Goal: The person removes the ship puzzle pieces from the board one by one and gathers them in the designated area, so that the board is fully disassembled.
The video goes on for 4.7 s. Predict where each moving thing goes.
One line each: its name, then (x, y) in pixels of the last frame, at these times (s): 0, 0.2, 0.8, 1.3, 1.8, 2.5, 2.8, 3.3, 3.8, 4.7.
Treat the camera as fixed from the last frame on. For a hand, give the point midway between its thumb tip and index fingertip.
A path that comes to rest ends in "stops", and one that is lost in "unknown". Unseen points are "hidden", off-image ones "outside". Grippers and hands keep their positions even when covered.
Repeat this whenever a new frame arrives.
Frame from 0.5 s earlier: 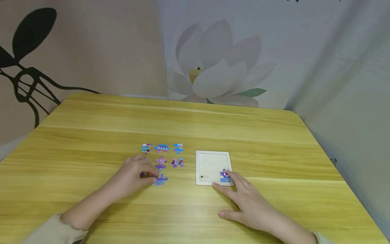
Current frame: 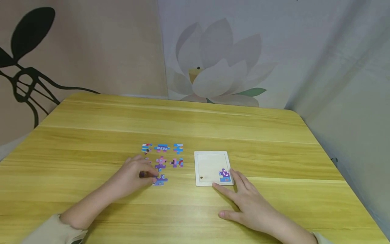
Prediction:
left hand: (154, 179) (155, 178) (171, 171) (192, 168) (208, 171) (221, 172) (222, 174) (222, 175) (222, 174) (220, 170)

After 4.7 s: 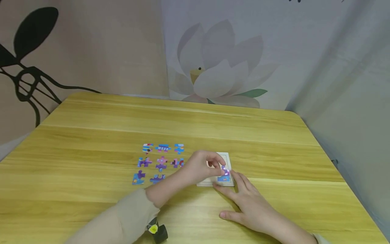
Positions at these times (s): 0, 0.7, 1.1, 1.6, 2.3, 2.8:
purple and blue corner puzzle piece: (224, 175) (202, 176) (188, 179) (179, 182) stops
left hand: (221, 170) (200, 171) (185, 175) (177, 178) stops

